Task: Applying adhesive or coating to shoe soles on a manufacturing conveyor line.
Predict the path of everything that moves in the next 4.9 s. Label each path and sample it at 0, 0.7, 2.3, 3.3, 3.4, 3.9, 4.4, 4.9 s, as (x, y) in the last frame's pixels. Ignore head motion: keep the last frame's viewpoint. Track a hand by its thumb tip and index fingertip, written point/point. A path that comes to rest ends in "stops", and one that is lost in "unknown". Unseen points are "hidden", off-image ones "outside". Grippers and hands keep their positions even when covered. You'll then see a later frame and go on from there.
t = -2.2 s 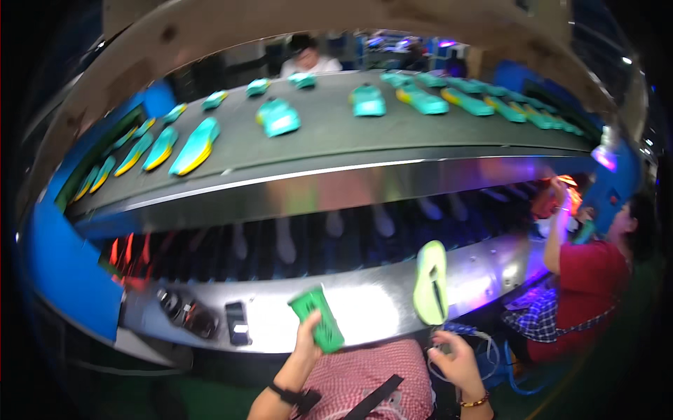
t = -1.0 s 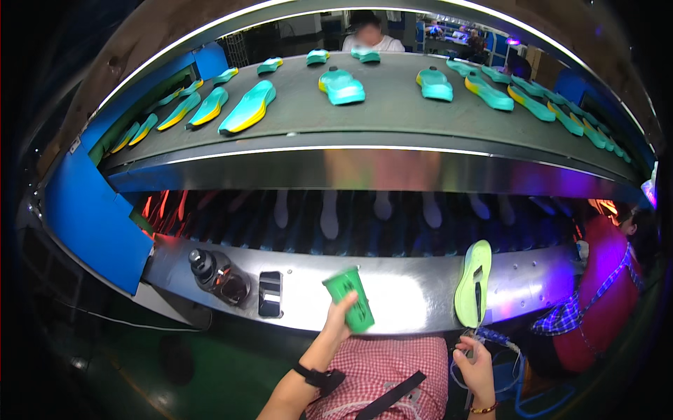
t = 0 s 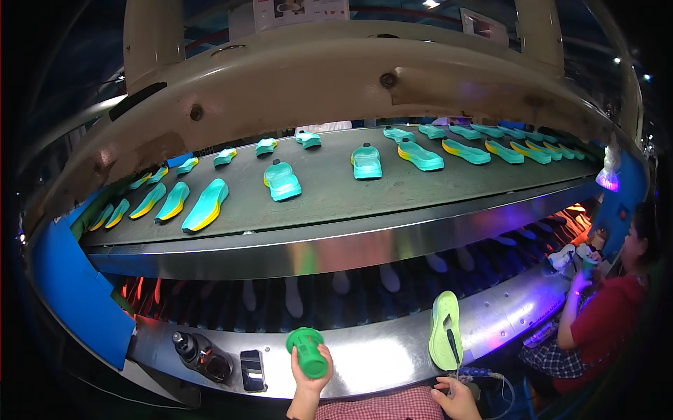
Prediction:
green drink cup: (307, 352) (334, 358) (345, 355) (341, 359) stops
clear drinking straw: hidden hidden (460, 395) (403, 379) (402, 380) (404, 378) (396, 380) (407, 379)
clear plastic straw wrapper: hidden hidden (460, 395) (403, 379) (402, 380) (404, 378) (394, 382) (398, 392)
left hand: (313, 353)/(317, 346) (337, 353)/(340, 349) (352, 364)/(339, 348) (399, 390)/(403, 402) (400, 389)/(403, 402) (399, 390)/(401, 402) (399, 388)/(403, 392) (392, 402)/(392, 409)
right hand: (435, 394)/(440, 382) (440, 392)/(444, 379) (463, 369)/(451, 373) (410, 362)/(400, 372) (411, 363)/(400, 373) (415, 359)/(404, 368) (409, 373)/(397, 377) (425, 354)/(415, 362)

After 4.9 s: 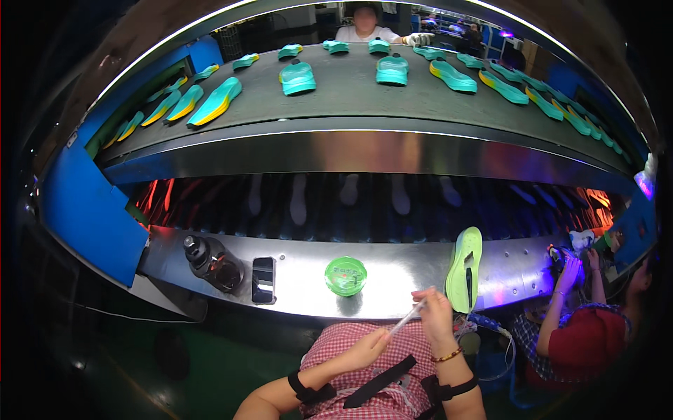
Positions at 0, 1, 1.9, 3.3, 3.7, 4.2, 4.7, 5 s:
green drink cup: (345, 277) (345, 277) (351, 276) (354, 289) (351, 305) (402, 272) (443, 251) (424, 260)
clear drinking straw: (410, 314) (369, 313) (368, 262) (357, 292) hidden hidden hidden hidden
clear plastic straw wrapper: (397, 327) (329, 304) (347, 253) hidden (321, 309) (364, 284) (402, 265) (385, 273)
left hand: (389, 337)/(388, 346) (329, 304)/(337, 311) (357, 279)/(340, 267) (333, 281)/(337, 281) (314, 337)/(320, 331) (357, 315)/(356, 309) (389, 299)/(387, 297) (373, 308)/(375, 300)
right hand: (435, 290)/(422, 296) (368, 313)/(376, 307) (422, 226)/(404, 257) (382, 288)/(376, 280) (401, 334)/(387, 308) (451, 316)/(434, 294) (486, 308)/(465, 290) (469, 311)/(449, 290)

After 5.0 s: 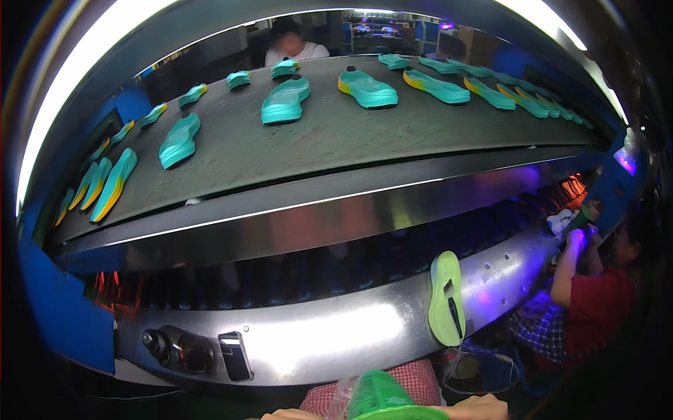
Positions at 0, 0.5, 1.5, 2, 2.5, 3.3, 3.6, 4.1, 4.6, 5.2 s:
green drink cup: (385, 400) (376, 415) (355, 361) (356, 361) (361, 362) outside outside (351, 418) (352, 411) (334, 369)
clear drinking straw: hidden hidden (356, 361) (353, 360) (362, 359) hidden hidden hidden hidden (336, 370)
clear plastic straw wrapper: (343, 397) (343, 390) hidden hidden hidden outside outside outside (312, 416) hidden
left hand: outside outside/(337, 410) (339, 356)/(339, 349) (340, 355)/(340, 349) (341, 355)/(343, 349) outside outside outside outside (315, 368)/(319, 354)
right hand: outside/(425, 408) outside/(407, 399) (364, 362)/(365, 357) (363, 363)/(364, 357) (384, 355)/(384, 352) outside outside outside outside/(399, 419) (367, 361)/(362, 348)

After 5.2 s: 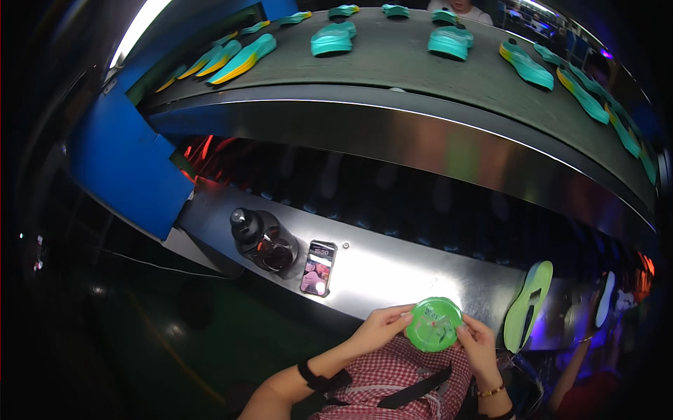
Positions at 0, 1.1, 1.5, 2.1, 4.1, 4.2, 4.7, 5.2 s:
green drink cup: (433, 324) (319, 235) (304, 230) (293, 233) stops
clear drinking straw: (433, 327) (321, 232) (305, 227) (286, 230) hidden hidden hidden hidden
clear plastic straw wrapper: hidden hidden hidden (238, 259) (426, 314) (430, 315) (435, 329) (441, 326)
dark water bottle: (265, 241) (261, 240) (257, 236) (251, 228) stops
left hand: (412, 316)/(418, 303) (275, 260)/(239, 250) (253, 251)/(244, 248) (256, 269)/(244, 269) (431, 315)/(428, 312) (430, 317)/(427, 315) (432, 325)/(430, 327) (434, 319)/(439, 326)
right hand: (459, 330)/(458, 314) (338, 239)/(338, 227) (320, 233)/(322, 223) (313, 256)/(318, 238) (438, 316)/(431, 311) (442, 318)/(434, 314) (439, 326)/(441, 318) (440, 344)/(445, 329)

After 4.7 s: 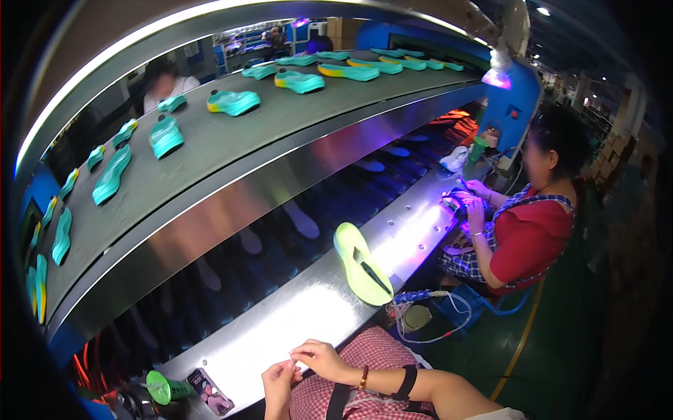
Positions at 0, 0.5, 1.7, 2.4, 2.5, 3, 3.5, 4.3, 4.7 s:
teal and yellow shoe sole: (61, 235) (61, 235) (61, 235) (61, 235) (61, 235) (61, 235) (59, 243) (127, 207) (164, 170)
teal and yellow shoe sole: (111, 175) (111, 175) (111, 175) (111, 175) (111, 175) (111, 175) (111, 175) (166, 156) (195, 149)
teal and yellow shoe sole: (165, 136) (165, 136) (165, 136) (165, 136) (165, 136) (165, 136) (165, 136) (207, 130) (226, 128)
left hand: (291, 363)/(295, 364) (288, 358)/(298, 358) (304, 358)/(312, 354) (226, 299)/(224, 304) (225, 302)/(222, 306) (231, 319)/(221, 311) (67, 247)/(52, 238) (119, 204)/(122, 190) (150, 179)/(157, 164)
right hand: (296, 359)/(292, 352) (309, 368)/(299, 358) (313, 356)/(309, 352) (358, 347)/(360, 319) (376, 343)/(375, 326) (385, 362)/(378, 350) (377, 352)/(390, 357) (375, 328)/(375, 330) (404, 263)/(396, 259)

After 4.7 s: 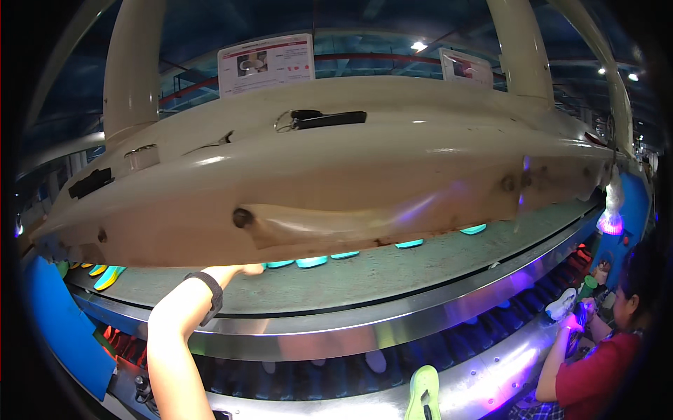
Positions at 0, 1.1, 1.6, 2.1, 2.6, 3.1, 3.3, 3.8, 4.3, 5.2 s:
green drink cup: (188, 404) (188, 404) (184, 402) (188, 407) outside outside outside outside outside (183, 414)
clear drinking straw: hidden hidden hidden hidden outside outside hidden hidden hidden (182, 413)
teal and yellow shoe sole: (278, 264) (315, 257) stops
teal and yellow shoe sole: (311, 260) (350, 251) stops
teal and yellow shoe sole: (345, 254) (385, 253) stops
left hand: (262, 269)/(272, 258) outside (198, 401)/(183, 403) (195, 406)/(184, 396) outside outside outside outside outside (200, 417)/(175, 409)
right hand: outside/(455, 415) outside outside outside outside outside stops

